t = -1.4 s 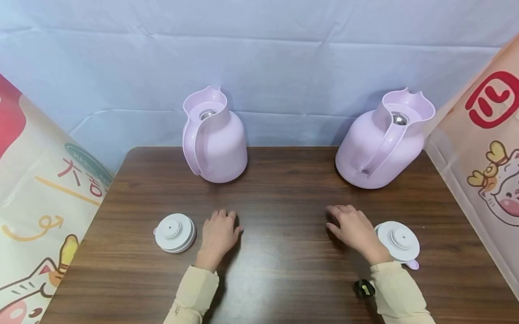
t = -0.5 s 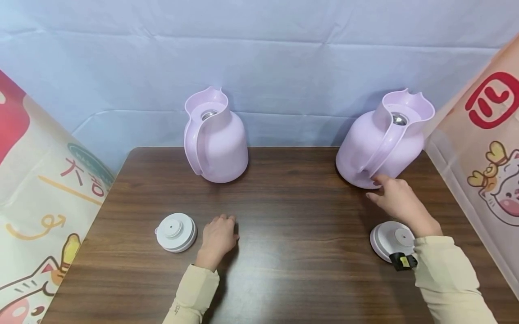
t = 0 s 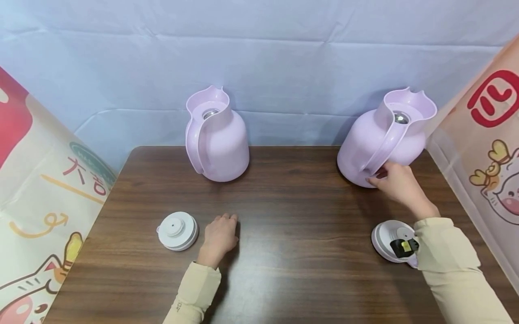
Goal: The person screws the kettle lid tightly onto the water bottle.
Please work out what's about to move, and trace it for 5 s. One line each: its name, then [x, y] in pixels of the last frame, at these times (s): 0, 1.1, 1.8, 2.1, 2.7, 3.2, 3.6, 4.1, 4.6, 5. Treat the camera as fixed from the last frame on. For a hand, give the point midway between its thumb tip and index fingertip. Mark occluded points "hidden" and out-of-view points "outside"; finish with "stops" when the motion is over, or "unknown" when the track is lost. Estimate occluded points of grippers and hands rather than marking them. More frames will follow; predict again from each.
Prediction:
lilac thermos kettle: [383, 142] [382, 143] [371, 148] [361, 150] [335, 155] [318, 158] [307, 159] [299, 160] stops
left hand: [241, 230] [243, 229] [242, 229] [242, 228] [243, 229] [242, 230] [241, 229] [241, 230] [221, 222] [195, 217]
right hand: [377, 175] [377, 175] [374, 183] [367, 187] [344, 194] [331, 200] [323, 201] [312, 199] stops

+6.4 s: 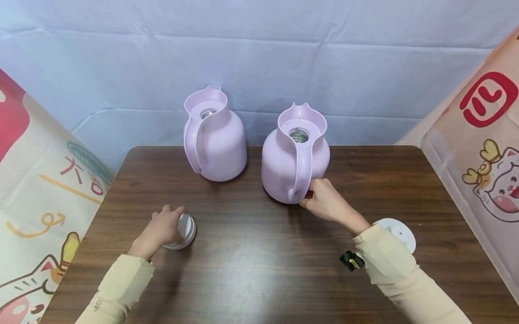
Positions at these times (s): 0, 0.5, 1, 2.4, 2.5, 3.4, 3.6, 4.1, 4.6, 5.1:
white and lilac kettle lid: [178, 230] [177, 232] [184, 229] [228, 192] [228, 188] [233, 153] [236, 146] [239, 130] [249, 123] [259, 119]
left hand: [191, 227] [190, 228] [195, 225] [234, 188] [234, 183] [237, 149] [239, 143] [240, 128] [248, 118] [261, 112]

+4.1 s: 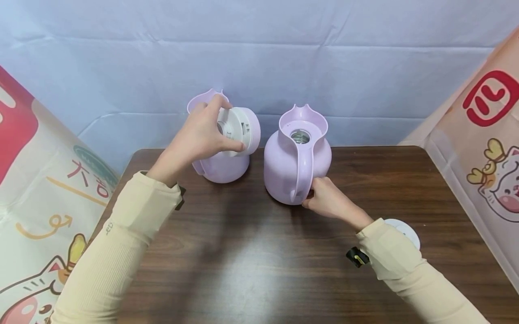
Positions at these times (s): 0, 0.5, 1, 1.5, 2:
white and lilac kettle lid: [240, 131] [250, 125] [259, 121] [266, 115] [277, 107]
left hand: [241, 129] [249, 120] [262, 114] [269, 109] [280, 101]

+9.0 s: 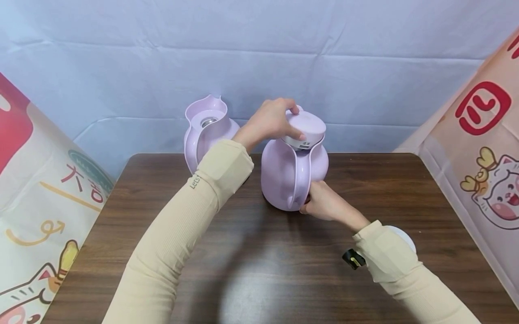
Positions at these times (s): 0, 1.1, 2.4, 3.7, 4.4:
left hand: [306, 126] [307, 125] [303, 129] [285, 125] [278, 126]

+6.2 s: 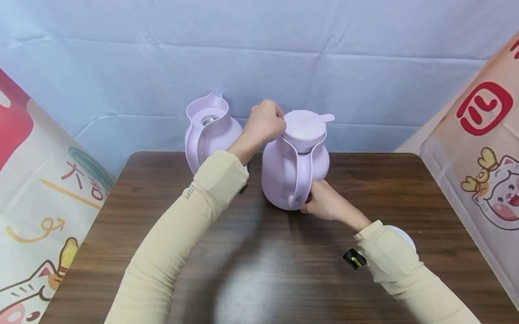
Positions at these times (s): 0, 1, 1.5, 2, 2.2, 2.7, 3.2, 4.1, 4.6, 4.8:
left hand: [280, 126] [285, 122] [288, 120] [287, 122] [284, 128] [280, 130] [288, 127] [286, 130] [285, 130] [288, 124]

